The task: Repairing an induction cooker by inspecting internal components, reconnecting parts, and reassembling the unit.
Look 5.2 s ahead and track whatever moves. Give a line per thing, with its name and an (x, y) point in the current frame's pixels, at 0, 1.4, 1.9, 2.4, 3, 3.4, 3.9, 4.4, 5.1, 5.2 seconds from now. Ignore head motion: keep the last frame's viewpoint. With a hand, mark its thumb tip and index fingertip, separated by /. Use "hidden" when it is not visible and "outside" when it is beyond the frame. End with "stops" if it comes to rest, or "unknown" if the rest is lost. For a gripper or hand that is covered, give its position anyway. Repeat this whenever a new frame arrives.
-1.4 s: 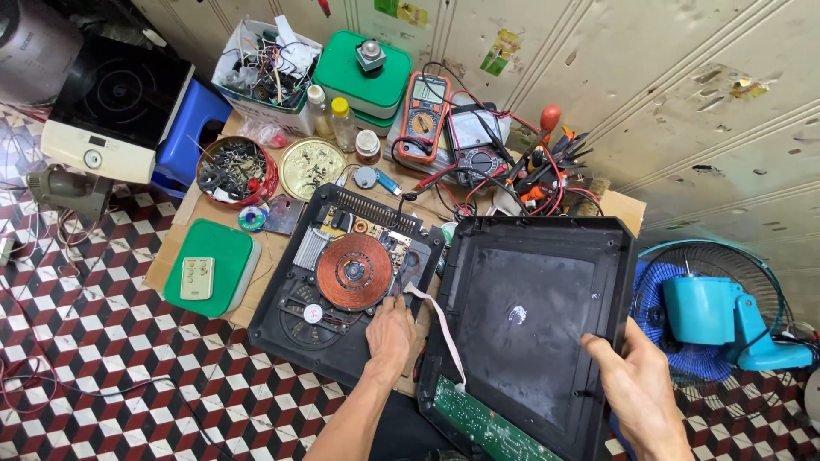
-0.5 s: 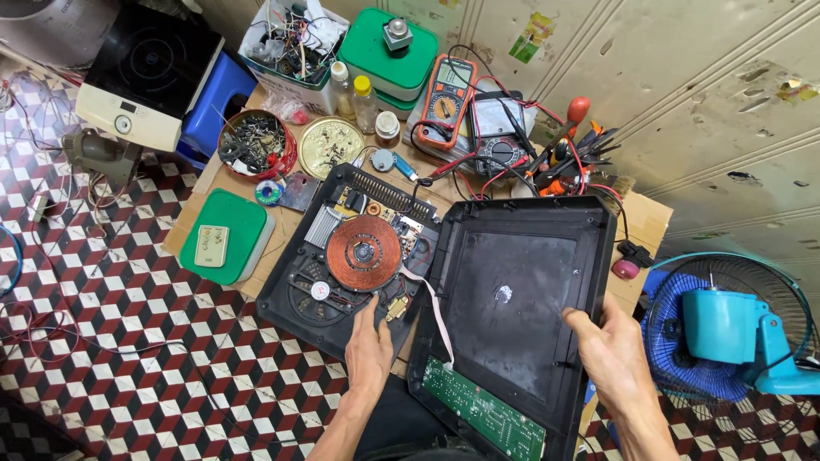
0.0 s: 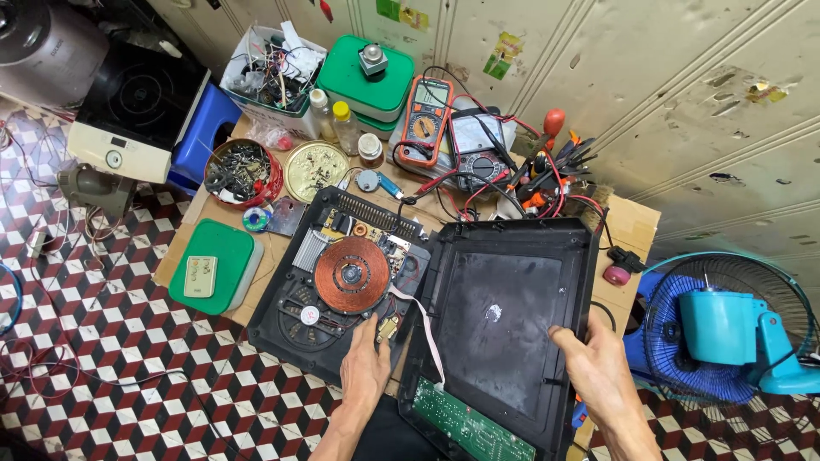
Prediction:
left hand: (384, 341)/(373, 315) (409, 292)/(412, 296) (410, 295)/(413, 299) (403, 295)/(413, 299) (397, 298)/(401, 298) (390, 296)/(396, 295) (392, 295)/(396, 298) (393, 296)/(398, 299) (389, 302)/(393, 302) (390, 304)/(392, 304)
right hand: (556, 330)/(556, 322) (576, 359)/(576, 344) (576, 360)/(592, 347) (398, 286)/(403, 282) (399, 281)/(405, 288) (401, 286)/(402, 290) (399, 286)/(404, 291) stops

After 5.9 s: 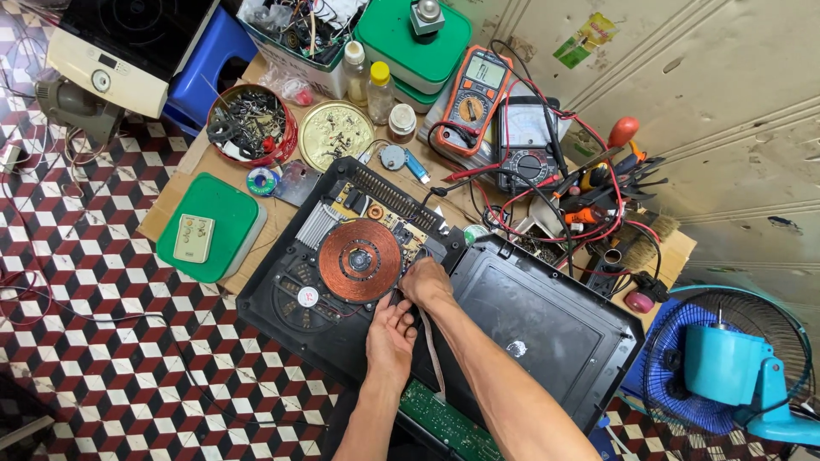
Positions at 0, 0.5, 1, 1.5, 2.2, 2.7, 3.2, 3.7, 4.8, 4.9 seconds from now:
black glass cooker top cover: (520, 351) (520, 351) (520, 351) (520, 351) (520, 351) (520, 351) (520, 351) (520, 351) (470, 366) (441, 348)
left hand: (389, 306)/(389, 291) (401, 312)/(392, 293) (409, 315)/(391, 288) (408, 324)/(384, 287) (404, 322)/(386, 285) (405, 322)/(388, 284) (407, 321)/(390, 289) (391, 322)/(384, 290) outside/(434, 408) outside/(418, 396)
right hand: (401, 283)/(407, 283) (404, 280)/(408, 281) (403, 280)/(411, 280) (400, 279)/(409, 281) (407, 272)/(414, 277) (407, 275)/(415, 275) (407, 277)/(415, 275) (459, 315)/(466, 304) (495, 408)/(539, 399) (439, 369)/(486, 366)

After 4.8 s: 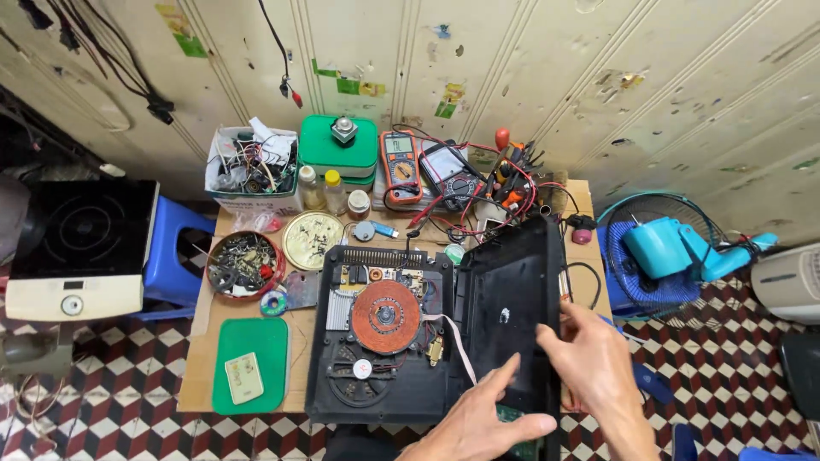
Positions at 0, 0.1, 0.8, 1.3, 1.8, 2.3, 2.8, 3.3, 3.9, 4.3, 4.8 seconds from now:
black glass cooker top cover: (510, 320) (487, 314) (397, 330) (388, 330) (384, 332) (384, 369) (388, 349) (389, 344) (392, 344) (390, 341) (386, 331)
left hand: (535, 423)/(506, 363) (520, 437)/(491, 355) (344, 363)/(338, 359) (342, 336)/(314, 343) (413, 238)/(410, 236) (430, 256)/(426, 259) (427, 261)/(427, 258) (433, 271)/(433, 269) (432, 280)/(426, 274) (427, 281)/(418, 279) (422, 269)/(416, 253)
right hand: (542, 327)/(563, 307) (495, 320)/(520, 301) (455, 300)/(466, 296) (450, 295)/(452, 299) (461, 300)/(452, 318) (469, 361)/(465, 373) (471, 328)/(462, 339) (471, 321)/(464, 334) (473, 319)/(464, 332) (470, 318)/(463, 331) (461, 305)/(462, 319)

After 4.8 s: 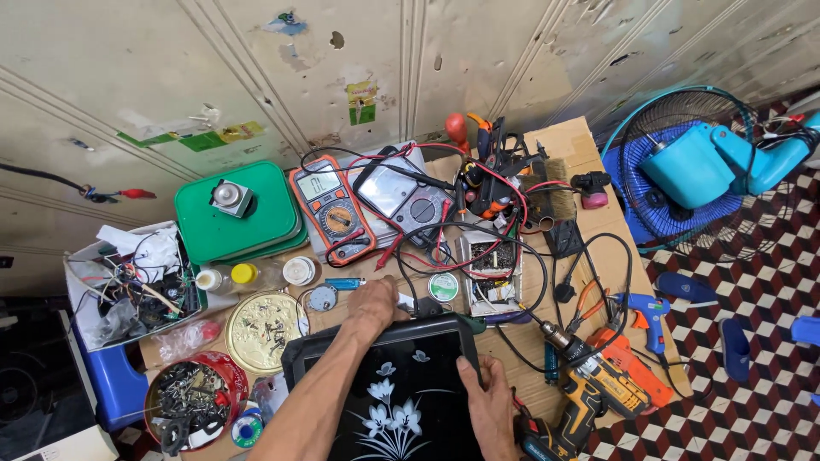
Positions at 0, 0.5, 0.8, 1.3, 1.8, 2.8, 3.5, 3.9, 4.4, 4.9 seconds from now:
black glass cooker top cover: (391, 397) (383, 396) (375, 404) (371, 434) (367, 460) outside outside (382, 421) (384, 427) (386, 434)
left hand: (406, 318)/(392, 299) (389, 313)/(393, 308) (324, 314)/(320, 300) (314, 426)/(308, 415) outside outside/(311, 451) (339, 440)/(320, 414) (343, 405)/(321, 395) (341, 411)/(296, 397) (441, 431)/(382, 384)
right hand: (466, 359)/(472, 368) (442, 347)/(460, 340) (439, 349)/(457, 344) (449, 376)/(466, 360) (446, 416)/(466, 402) (450, 448)/(491, 407) (376, 425)/(391, 373) (461, 420)/(488, 390) (478, 407)/(490, 381) (573, 301)/(563, 289)

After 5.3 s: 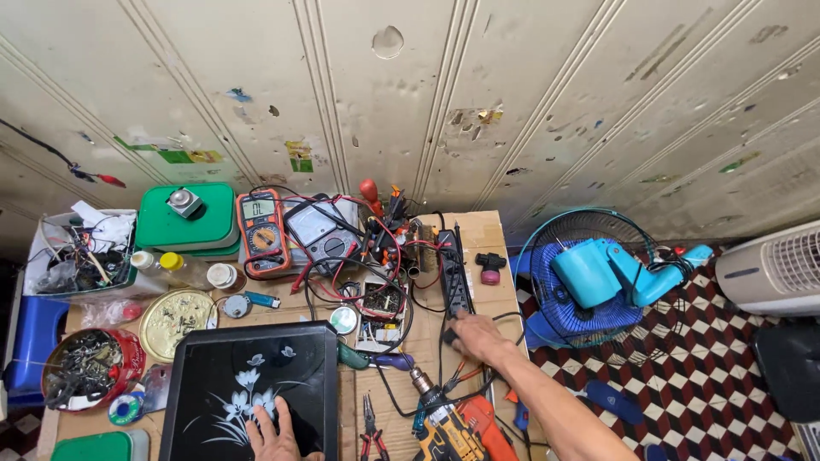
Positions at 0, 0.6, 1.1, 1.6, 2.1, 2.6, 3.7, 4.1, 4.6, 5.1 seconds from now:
black glass cooker top cover: (254, 400) (254, 400) (254, 400) (254, 400) (254, 400) (254, 400) (265, 420) stops
black power cord with plug: (451, 336) (466, 279) (463, 287) (459, 291) (458, 277) (447, 291) stops
left hand: (323, 452)/(278, 398) (335, 442)/(284, 392) (333, 441)/(287, 398) (335, 433)/(287, 393) (339, 418)/(296, 382) (341, 421)/(301, 384) outside/(199, 440) outside/(203, 439) stops
right hand: (459, 342)/(457, 326) (470, 290)/(471, 271) (471, 294)/(474, 292) (480, 287)/(479, 289) (475, 269)/(475, 271) (485, 303)/(494, 285) outside outside outside outside

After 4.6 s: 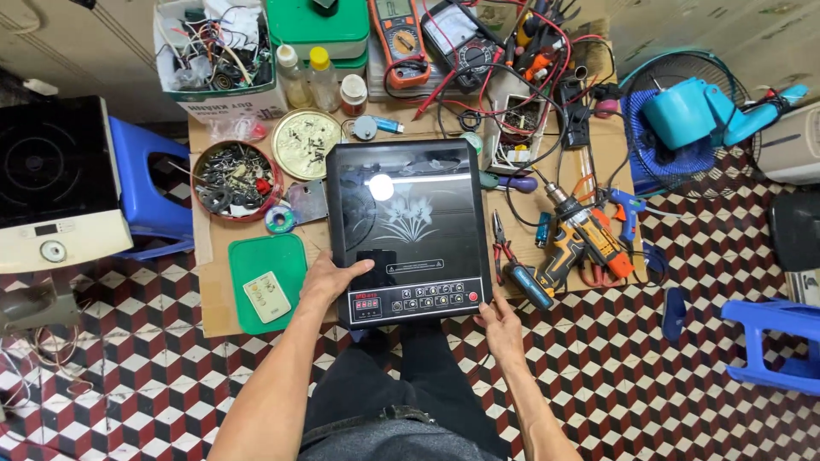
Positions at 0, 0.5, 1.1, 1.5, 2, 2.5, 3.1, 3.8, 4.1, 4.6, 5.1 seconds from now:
right hand: (481, 303)/(488, 287) (474, 326)/(477, 294) (472, 331)/(475, 293) (465, 331)/(476, 292) (452, 336)/(468, 296) (419, 355)/(423, 333) (422, 356)/(424, 339) (400, 340)/(400, 320) stops

